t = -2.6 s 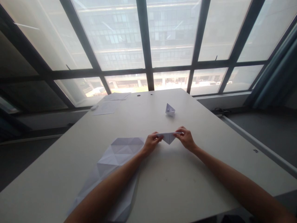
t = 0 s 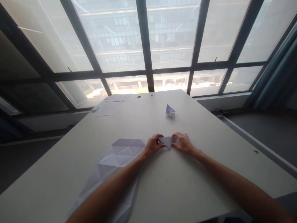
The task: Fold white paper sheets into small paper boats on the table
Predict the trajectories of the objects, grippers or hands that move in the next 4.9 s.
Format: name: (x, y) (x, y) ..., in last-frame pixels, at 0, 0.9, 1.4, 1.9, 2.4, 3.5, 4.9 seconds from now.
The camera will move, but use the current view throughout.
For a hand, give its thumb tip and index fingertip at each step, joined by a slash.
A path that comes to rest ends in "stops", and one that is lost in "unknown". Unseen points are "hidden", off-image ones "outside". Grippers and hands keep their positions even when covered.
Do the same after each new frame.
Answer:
folded white paper boat: (168, 142) (167, 149) (167, 157) (169, 138) (168, 142) (168, 143) (169, 140)
left hand: (167, 146)/(163, 137) (164, 138)/(163, 142) (165, 140)/(165, 144) (165, 138)/(166, 138) (162, 136)/(164, 143) (163, 137)/(162, 145) (171, 147)/(168, 142)
right hand: (172, 143)/(172, 137) (168, 148)/(174, 152) (168, 154)/(175, 156) (172, 139)/(172, 144) (170, 141)/(170, 144) (179, 130)/(175, 140) (168, 143)/(167, 135)

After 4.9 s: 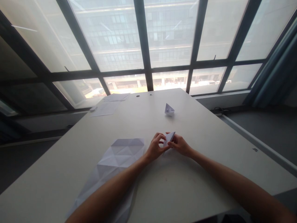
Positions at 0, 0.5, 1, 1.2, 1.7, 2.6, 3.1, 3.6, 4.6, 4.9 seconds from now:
folded white paper boat: (169, 139) (168, 139) (166, 138) (167, 137) (166, 139) (167, 143) (171, 139) (167, 135) (169, 150) (168, 153)
left hand: (171, 146)/(167, 141) (166, 140)/(164, 137) (161, 136)/(163, 133) (161, 136)/(163, 132) (166, 142)/(162, 133) (169, 147)/(167, 145) (171, 145)/(171, 147) (167, 140)/(168, 141) (169, 144)/(169, 145) (168, 142)/(166, 148)
right hand: (168, 142)/(166, 134) (169, 139)/(166, 133) (171, 137)/(167, 131) (173, 138)/(168, 132) (169, 142)/(167, 133) (170, 139)/(171, 143) (174, 133)/(173, 137) (169, 139)/(172, 145) (169, 143)/(173, 147) (168, 143)/(175, 147)

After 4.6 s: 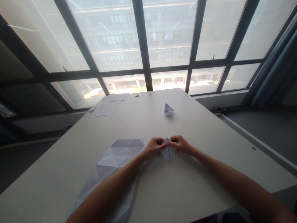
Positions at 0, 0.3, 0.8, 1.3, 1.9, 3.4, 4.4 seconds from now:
folded white paper boat: (168, 149) (168, 153) (167, 152) (168, 144) (169, 134) (164, 144) (162, 142)
left hand: (168, 144)/(168, 145) (168, 142)/(166, 148) (166, 140)/(164, 148) (162, 136)/(164, 140) (156, 132)/(157, 132) (166, 141)/(169, 143) (167, 142)/(167, 142)
right hand: (168, 143)/(172, 146) (167, 143)/(174, 147) (168, 141)/(175, 146) (173, 134)/(178, 141) (180, 127)/(181, 134) (170, 134)/(173, 141) (165, 144)/(169, 150)

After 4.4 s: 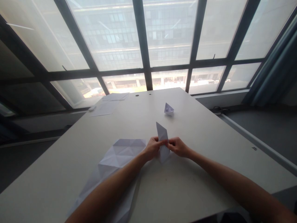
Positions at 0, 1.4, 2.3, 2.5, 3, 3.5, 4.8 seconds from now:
folded white paper boat: (163, 142) (158, 137) (154, 133) (160, 139) (162, 144) (164, 140) (164, 140)
left hand: (167, 141)/(168, 142) (160, 134)/(161, 134) (156, 132)/(157, 132) (163, 137)/(164, 138) (161, 134)/(160, 135) (152, 129)/(155, 128) (162, 134)/(168, 140)
right hand: (166, 144)/(170, 150) (167, 143)/(171, 148) (164, 147)/(167, 153) (165, 144)/(169, 150) (165, 145)/(172, 150) (167, 143)/(173, 149) (164, 143)/(164, 134)

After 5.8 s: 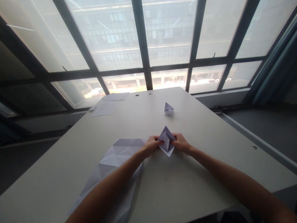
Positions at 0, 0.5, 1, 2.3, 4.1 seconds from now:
folded white paper boat: (167, 141) (167, 142) (167, 142) (167, 140) (180, 106)
left hand: (165, 144)/(166, 142) (163, 143)/(166, 140) (165, 143)/(168, 140) (167, 143)/(166, 139) (159, 131)/(160, 131)
right hand: (168, 141)/(167, 142) (168, 141)/(167, 143) (169, 142)/(166, 141) (170, 137)/(168, 133) (179, 105)/(180, 102)

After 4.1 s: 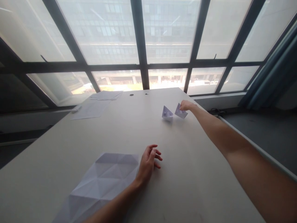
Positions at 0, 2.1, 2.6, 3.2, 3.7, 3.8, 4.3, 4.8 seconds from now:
creased white paper sheet: (102, 188) (102, 188) (134, 175) (168, 163) (171, 160) (172, 161) (171, 161) (171, 167)
left hand: (156, 148)/(157, 146) (153, 155)/(154, 157) (132, 175)/(138, 158) (117, 182)/(120, 159) (169, 145)/(170, 138) (165, 147)/(166, 140) (163, 161)/(160, 145) (162, 170)/(160, 146)
right hand: (180, 110)/(181, 107) (140, 161)/(138, 161) (155, 145)/(155, 146) (182, 137)/(181, 137) (184, 135)/(182, 135) (184, 135)/(183, 135) (176, 144)/(174, 138) (176, 152)/(175, 140)

